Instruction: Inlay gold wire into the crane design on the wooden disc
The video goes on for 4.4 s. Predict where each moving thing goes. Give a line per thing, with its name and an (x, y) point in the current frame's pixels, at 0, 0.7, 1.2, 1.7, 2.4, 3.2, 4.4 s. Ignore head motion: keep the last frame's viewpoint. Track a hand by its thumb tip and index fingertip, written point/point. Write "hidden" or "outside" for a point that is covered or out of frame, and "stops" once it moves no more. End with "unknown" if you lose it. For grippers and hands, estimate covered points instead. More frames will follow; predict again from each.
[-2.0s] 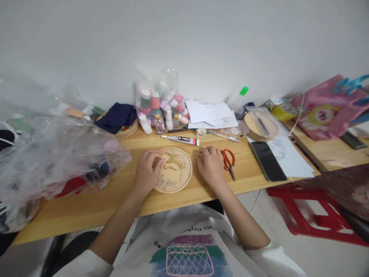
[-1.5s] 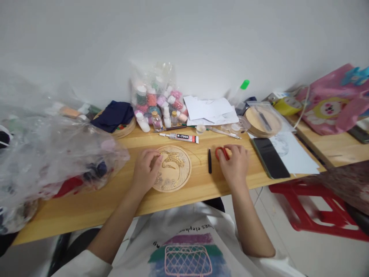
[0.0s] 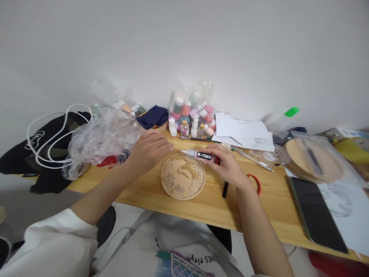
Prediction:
B-7000 glue tube: (203, 156) (208, 150) (217, 142) (227, 115) (203, 121) (209, 120) (198, 117)
red-handled scissors: (254, 183) (254, 183) (254, 183) (254, 183) (246, 187) hidden (258, 168)
left hand: (172, 146)/(172, 152) (176, 148)/(176, 148) (186, 135)/(189, 133) (198, 76)/(205, 77) (206, 106)/(208, 107) (206, 109)/(211, 109) (200, 101)/(199, 100)
right hand: (202, 159)/(198, 152) (206, 155)/(204, 146) (221, 141)/(210, 138) (236, 110)/(216, 107) (250, 184)/(251, 185) (221, 129)/(216, 136) (264, 180)/(262, 186)

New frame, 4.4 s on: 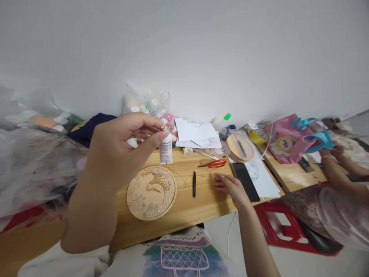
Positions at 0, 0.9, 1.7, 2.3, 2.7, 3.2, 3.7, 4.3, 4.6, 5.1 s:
B-7000 glue tube: (166, 148) (169, 146) (179, 149) (194, 167) (198, 163) (198, 154) (200, 150) (202, 150) (201, 150) (203, 156)
red-handled scissors: (214, 164) (211, 164) hidden hidden hidden (211, 154) hidden hidden hidden hidden
left hand: (164, 129)/(164, 127) (168, 129)/(167, 129) (173, 131)/(174, 131) (177, 135)/(185, 140) (177, 127)/(186, 136) (176, 132)/(183, 137) (171, 124)/(184, 132) (178, 128)/(188, 132) (181, 129)/(188, 130) (174, 127)/(186, 128)
right hand: (219, 173)/(218, 176) (211, 165)/(209, 163) (172, 160)/(171, 150) (193, 167)/(179, 159) (198, 164)/(183, 155) (192, 160)/(190, 147) (195, 156)/(193, 145) (197, 156)/(196, 150) (199, 158)/(195, 141) (201, 159)/(193, 139)

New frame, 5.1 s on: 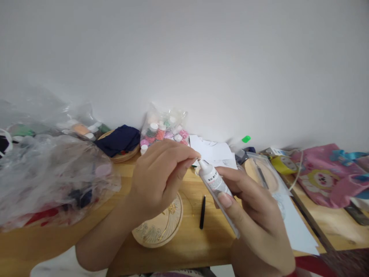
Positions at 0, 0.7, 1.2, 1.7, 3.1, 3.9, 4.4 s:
B-7000 glue tube: (219, 192) (217, 186) (223, 201) (228, 205) (221, 199) (219, 183) (221, 184)
left hand: (189, 156)/(201, 159) (194, 159)/(201, 158) (193, 158)/(198, 159) (196, 160)/(201, 161) (195, 160)/(202, 166) (197, 162)/(202, 166) (195, 161)/(200, 170)
right hand: (216, 195)/(208, 171) (215, 197)/(210, 172) (225, 191)/(203, 182) (229, 186)/(203, 190) (224, 192)/(204, 178) (215, 190)/(212, 172) (218, 195)/(218, 171)

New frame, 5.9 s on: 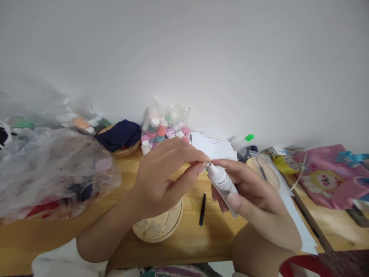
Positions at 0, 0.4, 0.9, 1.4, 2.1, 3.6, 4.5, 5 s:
B-7000 glue tube: (224, 187) (223, 181) (223, 180) (221, 182) (224, 190) (223, 186) (216, 178) (218, 176)
left hand: (202, 161)/(210, 166) (200, 160)/(209, 167) (205, 161)/(212, 163) (201, 159)/(210, 163) (197, 157)/(204, 168) (202, 159)/(210, 167) (196, 163)/(207, 169) (195, 164)/(205, 169)
right hand: (223, 194)/(214, 163) (222, 191)/(214, 171) (231, 189)/(218, 167) (229, 189)/(213, 169) (229, 187)/(208, 168) (229, 190)/(212, 173) (211, 191)/(211, 167) (218, 186)/(212, 164)

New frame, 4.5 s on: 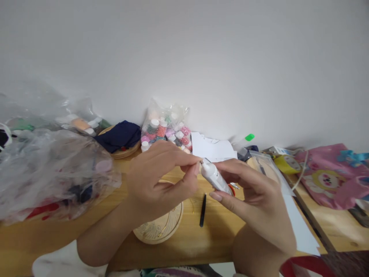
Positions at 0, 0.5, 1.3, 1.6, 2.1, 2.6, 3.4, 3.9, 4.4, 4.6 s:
B-7000 glue tube: (216, 178) (218, 177) (227, 187) (231, 184) (231, 184) (231, 184) (232, 182) stops
left hand: (195, 163)/(206, 169) (194, 164)/(204, 170) (200, 163)/(218, 161) (203, 163)/(211, 170) (201, 162)/(215, 161) (203, 164)/(214, 169) (205, 168)/(216, 173) (202, 156)/(205, 167) (202, 155)/(212, 161) (204, 157)/(205, 163)
right hand: (210, 191)/(210, 168) (218, 186)/(211, 164) (222, 196)/(214, 180) (227, 190)/(216, 174) (227, 190)/(216, 175) (227, 189)/(217, 175) (227, 187)/(218, 172) (225, 185)/(218, 172) stops

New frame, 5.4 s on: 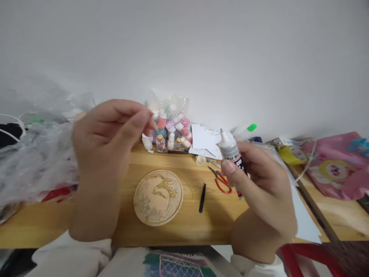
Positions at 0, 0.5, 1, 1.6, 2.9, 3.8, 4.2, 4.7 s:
B-7000 glue tube: (232, 159) (284, 172) (288, 166) (280, 164) (272, 161) (245, 166) (248, 188) (253, 192)
small white glue cap: hidden hidden hidden hidden hidden (160, 148) (216, 166) (230, 175)
left hand: (146, 112)/(151, 113) (157, 160)/(154, 158) (153, 157)/(152, 160) (153, 160)/(153, 152) (153, 158)/(153, 155) (161, 143)/(161, 148) (220, 165)/(215, 171) unknown
right hand: (221, 163)/(218, 153) (269, 173)/(263, 159) (277, 166)/(271, 153) (266, 162)/(261, 153) (260, 162)/(254, 152) (232, 169)/(229, 158) (234, 193)/(229, 176) (237, 195)/(234, 179)

